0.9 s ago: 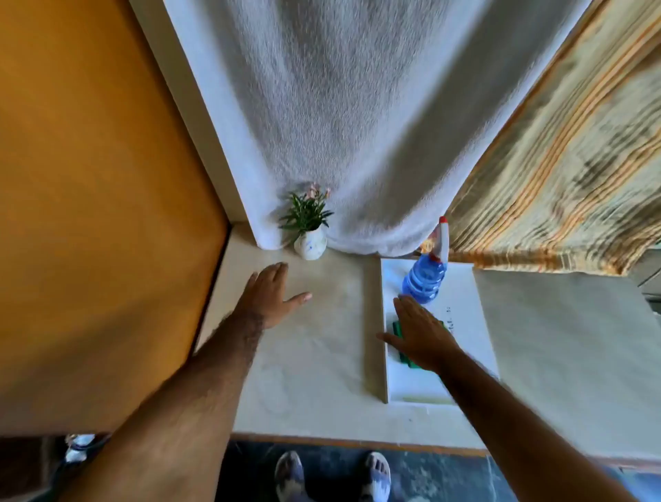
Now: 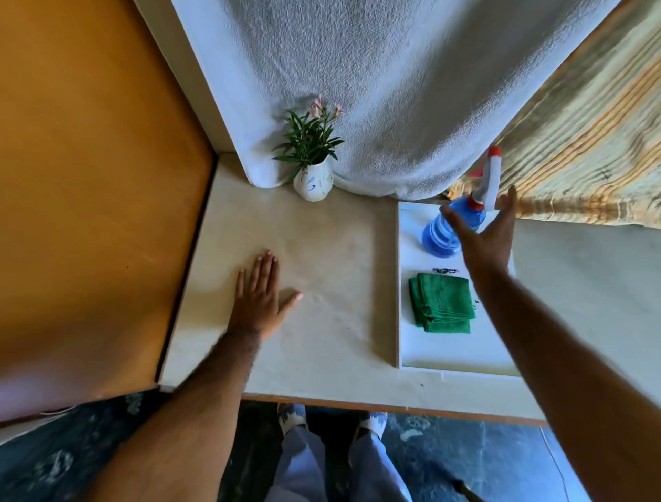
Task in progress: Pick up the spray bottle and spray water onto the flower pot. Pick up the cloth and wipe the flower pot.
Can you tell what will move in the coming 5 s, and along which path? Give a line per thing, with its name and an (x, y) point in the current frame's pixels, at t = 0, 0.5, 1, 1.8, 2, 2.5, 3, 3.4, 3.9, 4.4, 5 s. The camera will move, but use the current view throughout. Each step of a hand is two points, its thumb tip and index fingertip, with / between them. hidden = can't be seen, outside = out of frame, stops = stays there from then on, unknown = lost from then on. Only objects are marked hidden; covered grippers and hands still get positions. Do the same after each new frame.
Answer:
blue spray bottle: (460, 219) (459, 209) (354, 247) (347, 250) (347, 251) (399, 210) (455, 209) stops
folded green cloth: (442, 303) (442, 303) (442, 303) (442, 303) (442, 303) (442, 303) (442, 303) (442, 303) (442, 303) (422, 288) (301, 196)
right hand: (443, 211)/(505, 194) (456, 185)/(461, 184) (330, 218)/(331, 209) (315, 211)/(324, 217) (314, 210)/(324, 217) (390, 164)/(397, 170) (454, 171)/(468, 165) (444, 184)/(460, 184) (421, 339)/(434, 290) (448, 306)/(425, 276) (312, 203)/(296, 193)

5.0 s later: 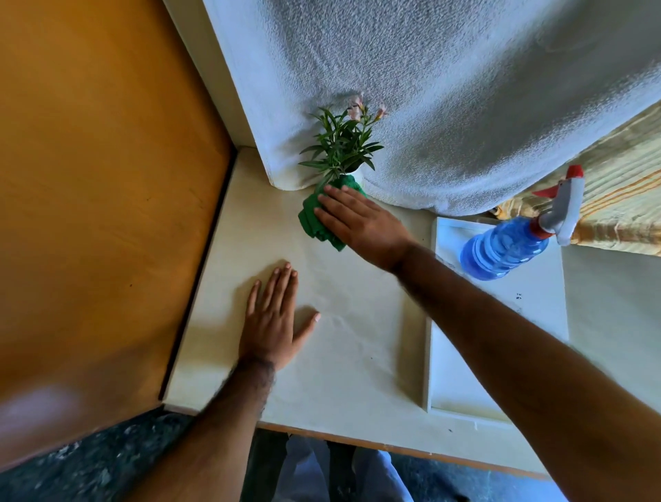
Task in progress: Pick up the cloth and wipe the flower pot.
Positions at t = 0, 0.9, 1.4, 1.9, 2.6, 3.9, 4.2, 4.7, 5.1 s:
folded green cloth: (330, 212) (324, 206) (312, 199) (310, 198) (333, 211) (328, 229) (334, 213) (331, 220) (329, 219)
right hand: (341, 217)/(324, 205) (333, 216)/(317, 208) (320, 208)/(308, 202) (322, 208)/(308, 203) (343, 223)/(327, 215) (363, 242)/(325, 227) (350, 220)/(328, 213) (348, 226)/(325, 217) (350, 226)/(324, 217)

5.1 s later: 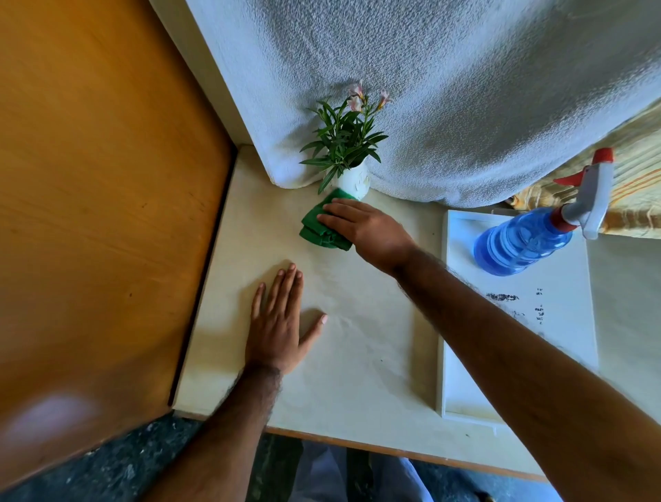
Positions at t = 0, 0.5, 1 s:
folded green cloth: (329, 220) (365, 236) (495, 335)
right hand: (356, 224)/(329, 215) (403, 256)/(366, 226) (522, 374)/(503, 325)

